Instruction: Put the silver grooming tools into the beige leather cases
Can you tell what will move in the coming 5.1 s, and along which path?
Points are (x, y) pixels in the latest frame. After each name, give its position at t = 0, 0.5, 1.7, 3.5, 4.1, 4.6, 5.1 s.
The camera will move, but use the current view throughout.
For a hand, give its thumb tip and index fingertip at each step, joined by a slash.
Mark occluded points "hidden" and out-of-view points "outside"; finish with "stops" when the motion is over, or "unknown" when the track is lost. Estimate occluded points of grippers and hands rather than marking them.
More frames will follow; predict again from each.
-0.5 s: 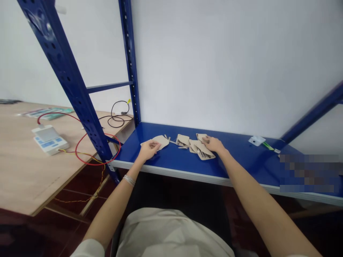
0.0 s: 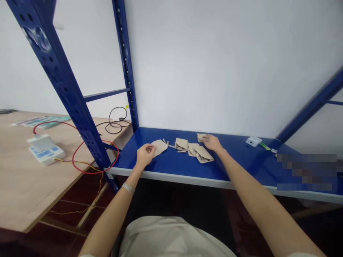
beige leather case with tool loops: (159, 147) (155, 148) (152, 151) (158, 163) (160, 159) (161, 152) (153, 142)
pile of beige leather cases: (193, 150) (191, 148) (190, 147) (155, 137) (160, 136) stops
flat silver nail file: (171, 146) (171, 146) (171, 146) hidden (176, 153) (174, 150) (174, 150)
left hand: (157, 147)/(155, 147) (157, 151)/(149, 148) (148, 149)/(147, 148) (175, 153)/(179, 151) (159, 154)/(152, 147) (163, 150)/(160, 149) (156, 145)/(153, 142)

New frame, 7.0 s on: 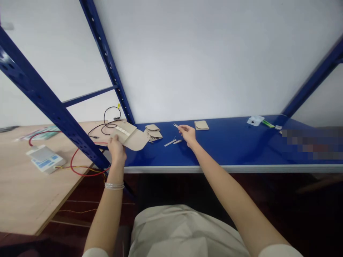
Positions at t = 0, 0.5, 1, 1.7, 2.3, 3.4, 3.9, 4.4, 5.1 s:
beige leather case with tool loops: (130, 136) (144, 143) (162, 150) (163, 154) (162, 154) (160, 156) (158, 153) (159, 155) (160, 155)
silver nail clipper: (177, 126) (172, 134) (168, 138) (164, 144) (162, 146) (158, 146) (154, 143) (157, 146) (160, 147)
silver nail clipper: (177, 142) (177, 142) (177, 142) (177, 142) (177, 142) (177, 142) (177, 142) (173, 140) (169, 140)
left hand: (117, 135)/(117, 133) (136, 138)/(137, 136) (156, 143)/(156, 139) (159, 145)/(158, 143) (158, 144)/(159, 143) (155, 142)/(158, 146) (152, 142)/(153, 142) (156, 143)/(158, 143) (158, 143)/(158, 142)
right hand: (178, 127)/(179, 127) (173, 134)/(173, 134) (169, 137)/(168, 137) (164, 144)/(163, 144) (162, 146)/(160, 146) (158, 147)/(161, 146) (179, 134)/(176, 134) (175, 140)/(172, 138) (172, 140)/(169, 139)

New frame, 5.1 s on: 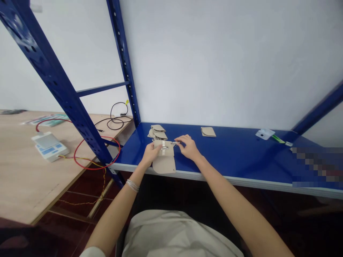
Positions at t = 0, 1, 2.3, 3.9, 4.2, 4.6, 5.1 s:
beige leather case with tool loops: (164, 157) (168, 164) (170, 165) (152, 147) (157, 149) (159, 152) (160, 155)
silver nail clipper: (165, 148) (167, 153) (167, 154) (147, 139) (151, 143) stops
silver nail clipper: (175, 143) (168, 149) (167, 150) (145, 137) (149, 139) (169, 134) (160, 140)
left hand: (163, 144)/(163, 143) (166, 147)/(165, 148) (166, 150)/(168, 147) (145, 136)/(144, 134) (150, 137)/(149, 136) (157, 143)/(153, 138) (159, 146)/(155, 140)
right hand: (178, 143)/(175, 141) (173, 148)/(169, 148) (171, 148)/(166, 148) (158, 142)/(158, 143) (159, 141)/(158, 141) (168, 135)/(167, 134) (159, 142)/(162, 139)

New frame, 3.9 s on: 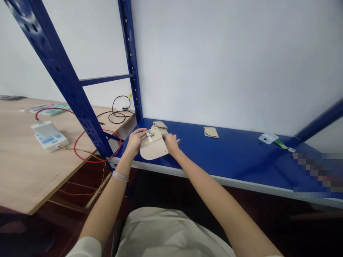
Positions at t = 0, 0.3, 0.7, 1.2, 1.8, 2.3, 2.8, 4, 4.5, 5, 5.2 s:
beige leather case with tool loops: (153, 143) (159, 146) (161, 149) (162, 152) (161, 152) (158, 155) (158, 154) stops
silver nail clipper: (149, 136) (153, 139) (154, 142) (154, 142) (155, 141) (155, 143) hidden (156, 143) stops
silver nail clipper: (147, 133) (151, 135) (172, 131) (163, 137) (158, 138) (155, 139) stops
left hand: (147, 132)/(147, 130) (152, 134)/(151, 132) (159, 140)/(155, 135) (161, 143)/(157, 137) (159, 142)/(156, 136) (159, 142)/(157, 137) (155, 142)/(157, 137) (155, 140)/(155, 136) stops
right hand: (160, 139)/(159, 140) (160, 138)/(159, 138) (170, 133)/(169, 131) (161, 139)/(164, 136) (162, 140)/(161, 141) (159, 141)/(158, 142) (158, 142)/(154, 145) (173, 146)/(172, 145) (172, 144)/(171, 143) (183, 143)/(182, 144) (182, 144)/(180, 144)

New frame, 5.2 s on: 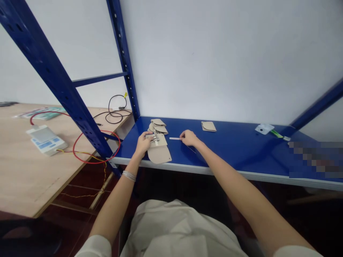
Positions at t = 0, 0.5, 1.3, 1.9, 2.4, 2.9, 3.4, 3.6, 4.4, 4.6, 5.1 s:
flat silver nail file: (176, 138) (168, 138) (165, 142) (161, 139) (164, 140) (161, 140) (160, 140) (156, 140) stops
thin silver pick: (192, 150) (192, 150) (192, 150) (192, 150) (192, 150) (192, 150) (192, 150) (186, 144) (167, 137) (165, 135) (163, 142)
right hand: (181, 140)/(179, 140) (173, 137)/(171, 138) (170, 141)/(165, 141) (164, 135)/(163, 126) (167, 134)/(170, 132) (163, 138)/(167, 136) (166, 137)/(166, 136) (184, 143)/(185, 142) (167, 134)/(168, 132) (166, 135)/(169, 134) (162, 140)/(166, 138)

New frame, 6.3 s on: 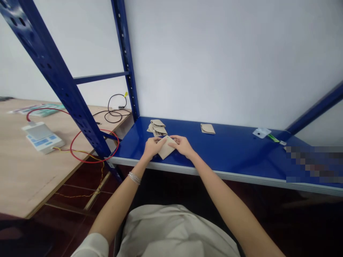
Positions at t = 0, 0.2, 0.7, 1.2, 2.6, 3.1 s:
beige leather case with tool loops: (166, 147) (166, 146) (165, 149) (167, 148) (200, 129) (194, 131)
left hand: (166, 139)/(164, 141) (166, 139)/(164, 140) (166, 140)/(166, 139) (168, 139)/(166, 139) (166, 138)/(164, 137) (159, 132)/(150, 129)
right hand: (168, 144)/(168, 138) (168, 144)/(169, 137) (168, 138)/(168, 139) (171, 138)/(169, 139) (201, 132)/(205, 124) (195, 133)/(199, 128)

